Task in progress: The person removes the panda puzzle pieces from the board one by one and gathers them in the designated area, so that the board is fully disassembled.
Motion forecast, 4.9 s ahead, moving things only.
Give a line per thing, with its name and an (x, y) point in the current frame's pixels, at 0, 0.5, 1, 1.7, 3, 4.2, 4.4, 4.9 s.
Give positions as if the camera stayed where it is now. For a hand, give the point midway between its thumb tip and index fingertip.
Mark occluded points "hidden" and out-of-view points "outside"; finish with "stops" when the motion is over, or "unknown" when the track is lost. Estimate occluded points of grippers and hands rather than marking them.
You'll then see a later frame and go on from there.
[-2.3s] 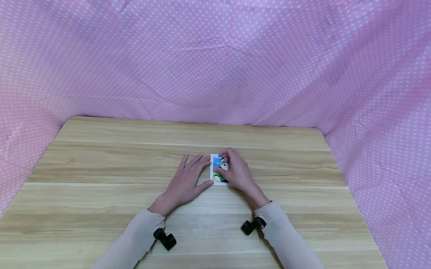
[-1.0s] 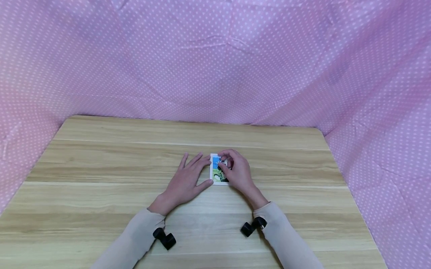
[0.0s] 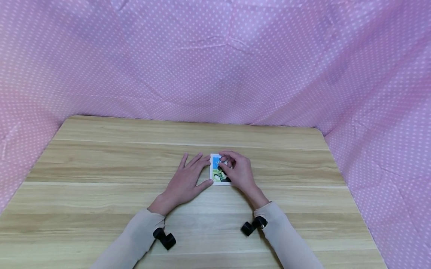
blue sky corner puzzle piece: (217, 161) (217, 160) (218, 158) (221, 156) (246, 155) (255, 156) stops
right hand: (217, 160) (217, 160) (219, 159) (222, 157) (248, 156) (257, 157) stops

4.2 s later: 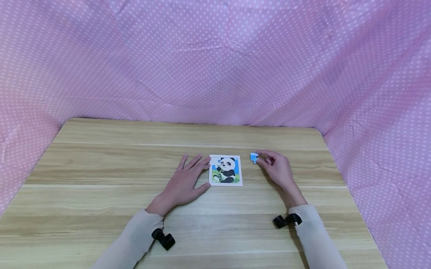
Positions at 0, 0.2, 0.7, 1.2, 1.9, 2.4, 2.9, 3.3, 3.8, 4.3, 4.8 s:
right hand: (256, 158) (255, 158) (255, 158) (255, 158) (256, 157) (256, 156) (256, 156) (258, 155) (257, 155) (253, 155) (245, 158)

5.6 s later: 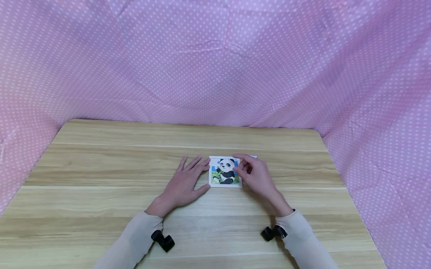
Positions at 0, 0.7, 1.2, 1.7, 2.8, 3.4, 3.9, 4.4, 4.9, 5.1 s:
right hand: (232, 165) (224, 168) (218, 170) (215, 172) (215, 174) (215, 174) (215, 174) (216, 174) (219, 171) (219, 170)

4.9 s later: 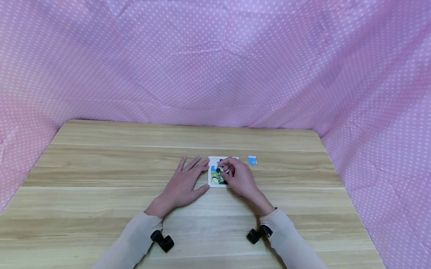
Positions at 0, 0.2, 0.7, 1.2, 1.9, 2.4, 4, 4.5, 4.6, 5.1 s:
blue-green puzzle piece with panda paw: (216, 170) (216, 170) (216, 170) (216, 169) (219, 168) (226, 169) (251, 171) (254, 171) stops
right hand: (219, 172) (219, 171) (219, 170) (219, 170) (223, 169) (230, 171) (255, 172) (258, 172) stops

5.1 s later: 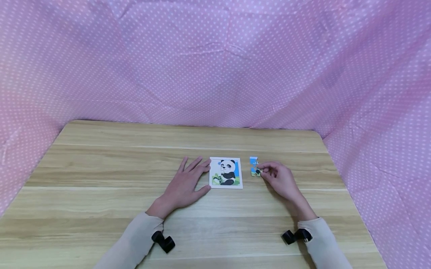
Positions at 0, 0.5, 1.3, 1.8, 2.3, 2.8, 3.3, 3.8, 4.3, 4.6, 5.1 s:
right hand: (260, 172) (260, 172) (259, 172) (253, 172) (243, 173) (231, 177) (222, 178) (218, 179) stops

